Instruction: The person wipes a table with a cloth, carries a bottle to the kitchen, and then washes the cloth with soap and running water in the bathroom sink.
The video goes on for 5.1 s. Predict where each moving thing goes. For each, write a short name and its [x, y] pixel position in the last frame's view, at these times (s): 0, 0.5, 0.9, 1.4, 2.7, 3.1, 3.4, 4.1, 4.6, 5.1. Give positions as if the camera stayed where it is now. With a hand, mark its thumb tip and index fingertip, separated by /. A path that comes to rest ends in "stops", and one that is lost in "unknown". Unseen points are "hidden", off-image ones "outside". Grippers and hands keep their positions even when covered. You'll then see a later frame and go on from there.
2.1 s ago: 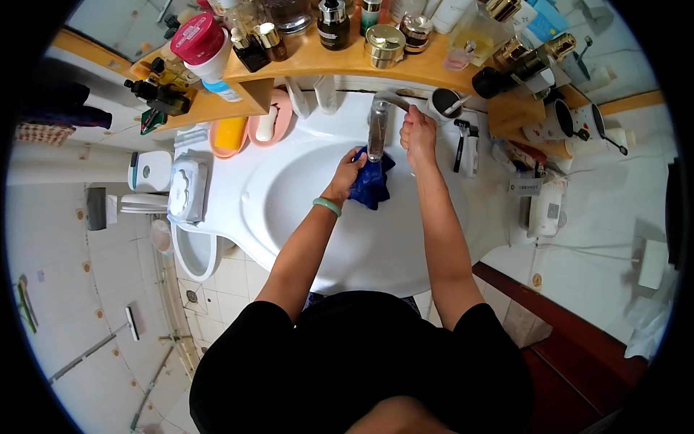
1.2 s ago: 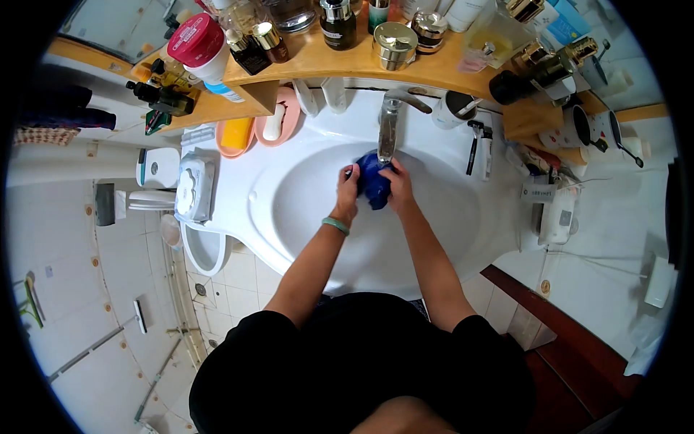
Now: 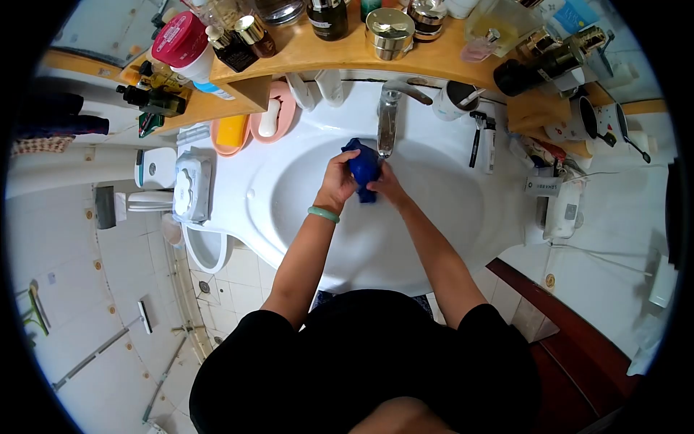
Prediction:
blue cloth: [364, 167] [366, 168] [377, 183] [374, 185] [406, 184] [380, 177] [366, 167] [375, 170] [377, 173] [363, 176]
left hand: [356, 148]/[364, 147] [342, 154]/[358, 156] [370, 159]/[381, 159] [370, 154]/[379, 160] [405, 174]/[410, 180] [364, 175]/[363, 166] [347, 170]/[343, 167] [377, 158]/[380, 163] [360, 164]/[369, 163] [364, 153]/[380, 162]
right hand: [366, 178]/[369, 156] [378, 175]/[377, 155] [371, 156]/[382, 155] [370, 155]/[381, 155] [398, 173]/[398, 177] [394, 158]/[394, 155] [387, 158]/[389, 147] [371, 163]/[378, 161] [380, 156]/[383, 153] [355, 174]/[371, 166]

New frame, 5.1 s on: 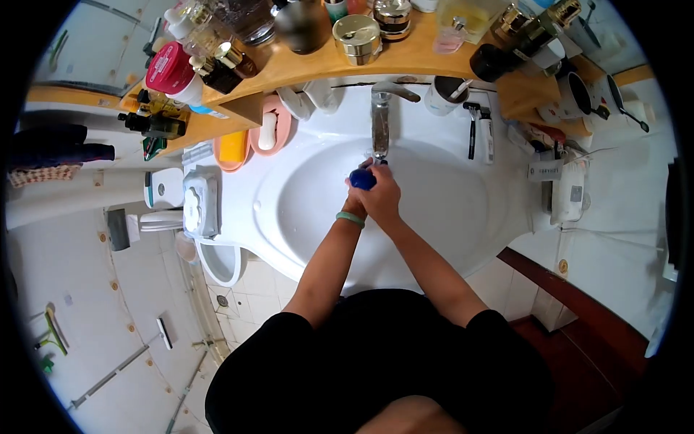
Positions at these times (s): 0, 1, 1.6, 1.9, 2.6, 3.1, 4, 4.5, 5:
blue cloth: [363, 179] [365, 171] [370, 174] [374, 177] [370, 177] [371, 178] [386, 167] [379, 175] [360, 171]
left hand: [363, 157]/[379, 164] [365, 180]/[351, 149] [359, 175]/[364, 155] [331, 174]/[346, 154] [333, 188]/[329, 178] [362, 163]/[379, 164] [377, 158]/[385, 160] [354, 163]/[351, 157] [341, 184]/[337, 166]
right hand: [354, 178]/[369, 168] [372, 172]/[373, 167] [376, 180]/[385, 170] [404, 163]/[406, 168] [399, 171]/[397, 161] [346, 193]/[362, 186] [380, 159]/[391, 160] [410, 187]/[422, 166] [384, 169]/[383, 148]

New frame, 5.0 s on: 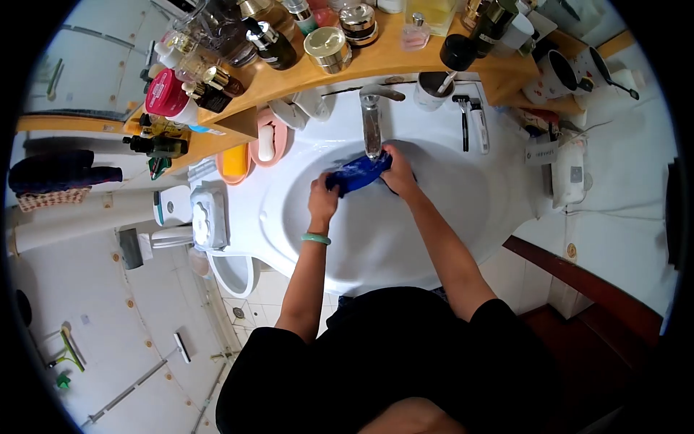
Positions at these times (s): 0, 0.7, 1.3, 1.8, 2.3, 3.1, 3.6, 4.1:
blue cloth: [358, 174] [373, 180] [385, 210] [403, 198] [379, 173] [288, 222] [276, 211] [368, 175]
left hand: [341, 188]/[335, 171] [358, 184]/[370, 179] [396, 202]/[401, 196] [397, 184]/[397, 189] [375, 163]/[376, 154] [285, 226]/[273, 217] [283, 223]/[269, 217] [360, 162]/[363, 156]
right hand: [381, 170]/[378, 150] [387, 186]/[381, 170] [372, 212]/[376, 203] [405, 171]/[405, 175] [393, 161]/[396, 150] [385, 123]/[374, 90] [383, 126]/[373, 96] [402, 164]/[405, 138]

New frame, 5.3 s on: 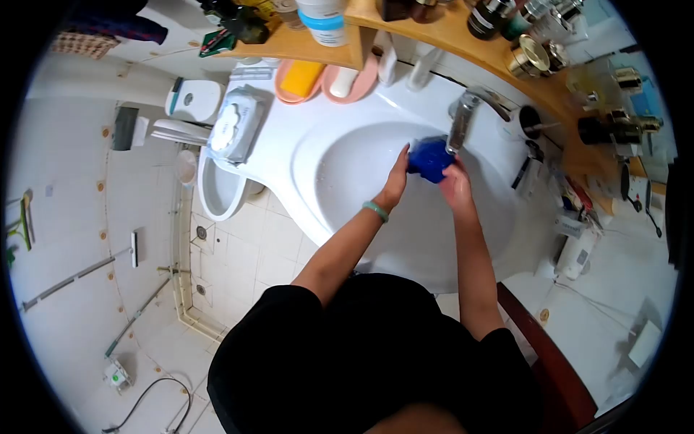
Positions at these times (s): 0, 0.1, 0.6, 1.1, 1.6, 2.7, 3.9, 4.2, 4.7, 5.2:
blue cloth: [429, 158] [428, 160] [430, 168] [443, 163] [466, 182] [410, 252] [424, 213] [433, 192] [429, 227] [423, 207]
left hand: [406, 157]/[410, 147] [410, 139]/[427, 142] [426, 147]/[434, 151] [434, 150]/[433, 141] [462, 167]/[466, 158] [377, 256]/[381, 255] [399, 222]/[413, 192] [427, 221]/[430, 190] [431, 227]/[433, 232] [411, 221]/[405, 211]
right hand: [442, 169]/[443, 146] [439, 160]/[437, 148] [433, 150]/[446, 150] [458, 158]/[461, 155] [479, 169]/[493, 156] [415, 263]/[408, 252] [440, 226]/[441, 207] [438, 202]/[444, 184] [424, 233]/[454, 215] [432, 215]/[431, 204]

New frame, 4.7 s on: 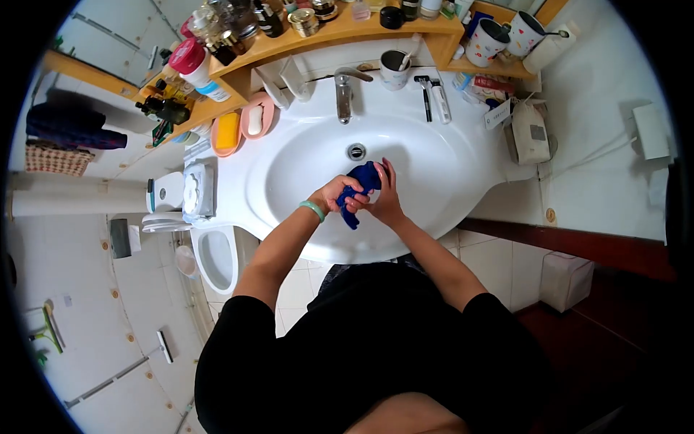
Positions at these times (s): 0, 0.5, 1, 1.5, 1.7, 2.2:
blue cloth: [360, 187] [354, 178] [351, 180] [352, 157] [347, 139] [357, 136]
left hand: [360, 184]/[366, 189] [350, 193]/[340, 188] [342, 179]/[340, 175] [351, 173]/[344, 155] [346, 138]/[344, 145] [347, 130]/[352, 127]
right hand: [363, 195]/[374, 164] [368, 181]/[362, 173] [353, 201]/[354, 196] [353, 139]/[363, 138] [354, 80]/[358, 94] [366, 126]/[375, 125]

